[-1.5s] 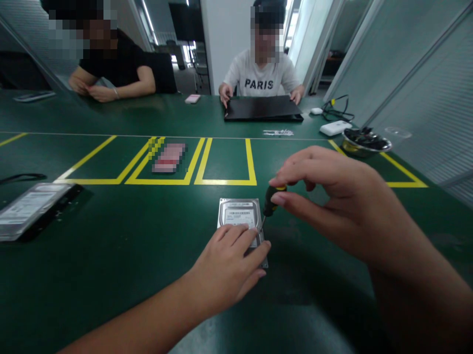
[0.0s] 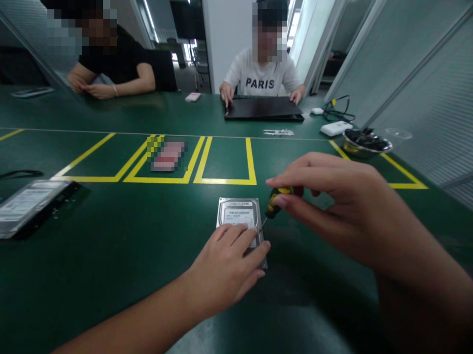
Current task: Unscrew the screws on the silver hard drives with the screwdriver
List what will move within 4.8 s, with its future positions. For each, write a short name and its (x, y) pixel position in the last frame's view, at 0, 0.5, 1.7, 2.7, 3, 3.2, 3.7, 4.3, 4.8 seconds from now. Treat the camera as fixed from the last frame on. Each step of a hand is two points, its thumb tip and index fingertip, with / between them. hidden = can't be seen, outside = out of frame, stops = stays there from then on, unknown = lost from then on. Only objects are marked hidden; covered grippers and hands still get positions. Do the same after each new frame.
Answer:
right hand: (284, 196)/(270, 192) (283, 194)/(277, 191) (288, 193)/(275, 189) (290, 191)/(279, 187) (287, 196)/(278, 190) (285, 195)/(279, 188) (288, 193)/(279, 187) (286, 191)/(278, 188) (295, 191)/(277, 184)

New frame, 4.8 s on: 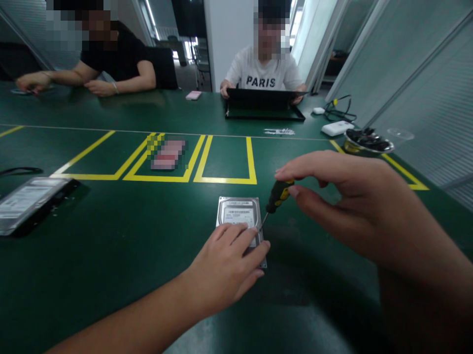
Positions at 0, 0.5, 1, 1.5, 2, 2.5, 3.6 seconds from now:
black and yellow screwdriver: (276, 198) (276, 199) (277, 205) (279, 202) (280, 201) (319, 194) (312, 211)
left hand: (260, 268)/(270, 245) (260, 270)/(271, 246) (260, 269)/(270, 245) (262, 269)/(257, 230) (258, 269)/(254, 226) (259, 269)/(254, 226) (262, 268)/(262, 225)
right hand: (297, 190)/(278, 183) (290, 194)/(275, 186) (281, 200)/(289, 196) (273, 204)/(285, 202) (273, 201)/(287, 201) (311, 207)/(310, 198) (329, 238)/(305, 226)

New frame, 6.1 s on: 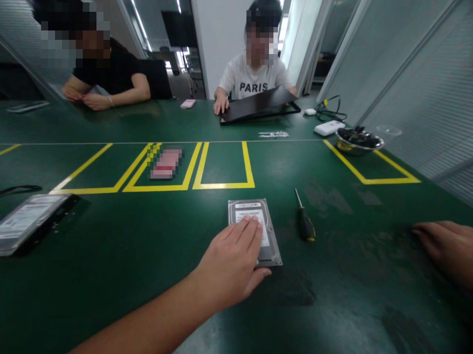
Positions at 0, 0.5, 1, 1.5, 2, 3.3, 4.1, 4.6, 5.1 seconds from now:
left hand: (269, 272)/(264, 228) (269, 271)/(264, 227) (269, 271)/(263, 227) (253, 250)/(260, 244) (251, 253)/(258, 250) (242, 246)/(246, 250) (229, 254)/(235, 256) (231, 256)/(236, 260) (230, 257)/(235, 262)

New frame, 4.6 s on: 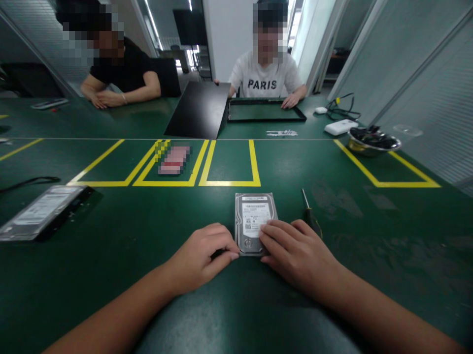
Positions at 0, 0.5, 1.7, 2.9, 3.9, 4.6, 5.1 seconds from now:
black and yellow screwdriver: (310, 215) (310, 215) (310, 215) (308, 208) hidden hidden (241, 240)
right hand: (264, 255)/(259, 238) (264, 254)/(259, 237) (264, 253)/(259, 236) (305, 230)/(309, 221) unknown

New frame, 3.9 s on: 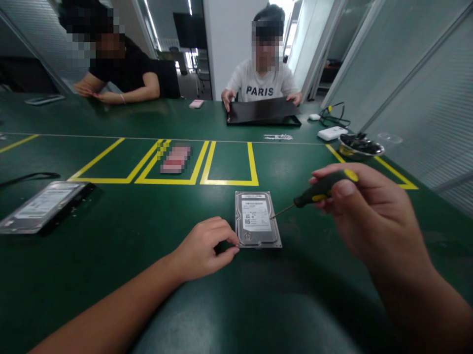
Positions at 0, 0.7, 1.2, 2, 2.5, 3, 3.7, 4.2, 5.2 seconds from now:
black and yellow screwdriver: hidden (255, 210) (252, 213) (254, 211) (249, 214) (248, 214) (246, 216) (242, 216) (241, 217)

